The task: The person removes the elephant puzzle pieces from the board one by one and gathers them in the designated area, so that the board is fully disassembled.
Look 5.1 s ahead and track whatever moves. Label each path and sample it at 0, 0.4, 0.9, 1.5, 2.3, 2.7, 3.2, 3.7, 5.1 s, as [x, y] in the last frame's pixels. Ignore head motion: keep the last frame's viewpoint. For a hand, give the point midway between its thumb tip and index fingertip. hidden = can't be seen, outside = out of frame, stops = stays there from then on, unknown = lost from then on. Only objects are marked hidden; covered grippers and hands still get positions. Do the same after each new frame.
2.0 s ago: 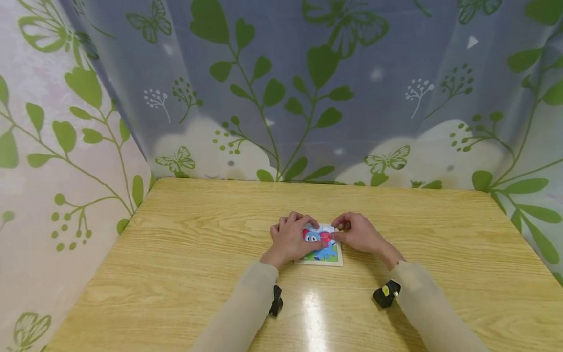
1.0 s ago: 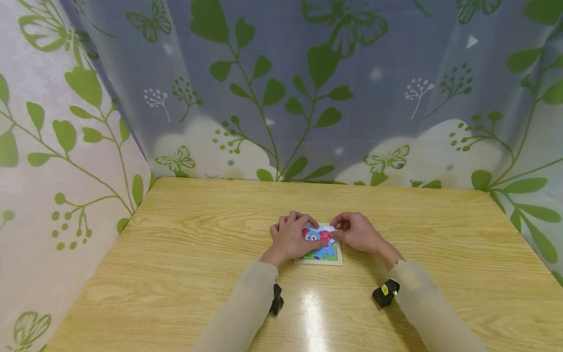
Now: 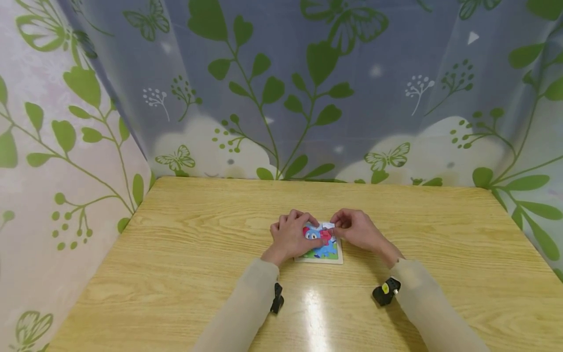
white and red corner puzzle piece: [328, 229] [328, 229] [336, 227] [356, 225] [375, 219] [377, 217] [377, 216] [377, 217] hidden
right hand: [330, 225] [331, 224] [337, 221] [355, 220] [374, 214] [374, 212] [374, 211] [374, 210] [356, 224]

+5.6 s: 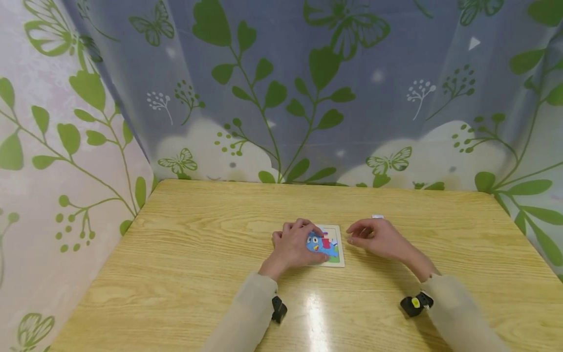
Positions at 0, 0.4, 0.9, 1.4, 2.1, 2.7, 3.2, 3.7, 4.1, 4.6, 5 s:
red, blue and white edge puzzle piece: [330, 243] [330, 243] [330, 243] [330, 244] [330, 243] [331, 242] [331, 242] [331, 242] [334, 240] [342, 241] [355, 239]
right hand: [345, 235] [336, 237] [333, 240] [332, 241] [332, 241] [331, 241] [332, 240] [332, 238] [335, 237] [344, 236] [356, 234]

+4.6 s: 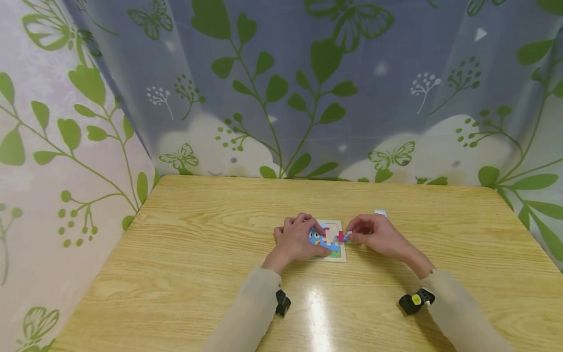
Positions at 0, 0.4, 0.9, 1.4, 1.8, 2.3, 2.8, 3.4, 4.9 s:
red, blue and white edge puzzle piece: [344, 237] [356, 235] [373, 231] [388, 226] [395, 223] [398, 219] [398, 216] [398, 216] hidden
right hand: [345, 232] [358, 230] [372, 225] [387, 220] [395, 218] [397, 214] [395, 211] [396, 209] [377, 224]

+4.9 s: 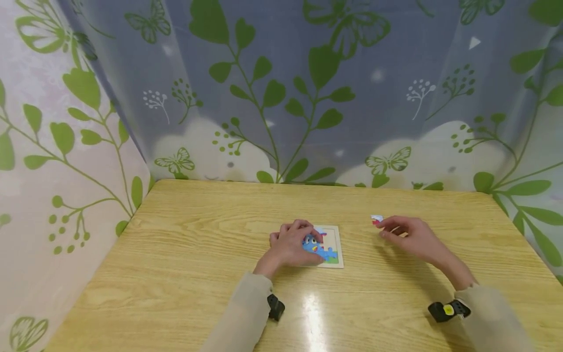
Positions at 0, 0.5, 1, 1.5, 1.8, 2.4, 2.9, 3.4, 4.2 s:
right hand: [374, 228] [360, 236] [346, 242] [337, 247] [333, 248] [330, 250] stops

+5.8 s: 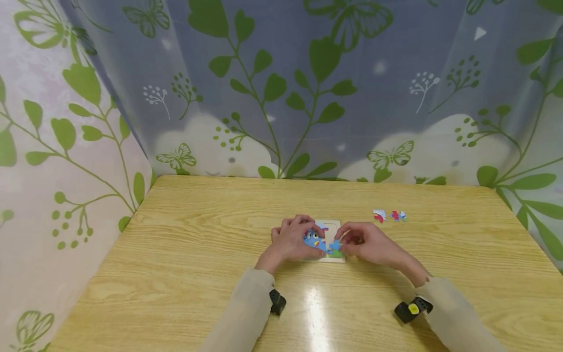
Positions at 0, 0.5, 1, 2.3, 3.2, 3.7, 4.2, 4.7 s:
blue and green corner puzzle piece: [336, 250] [348, 248] [363, 244] [409, 230] [420, 219] stops
right hand: [336, 241] [346, 239] [363, 235] [405, 221] [415, 211] stops

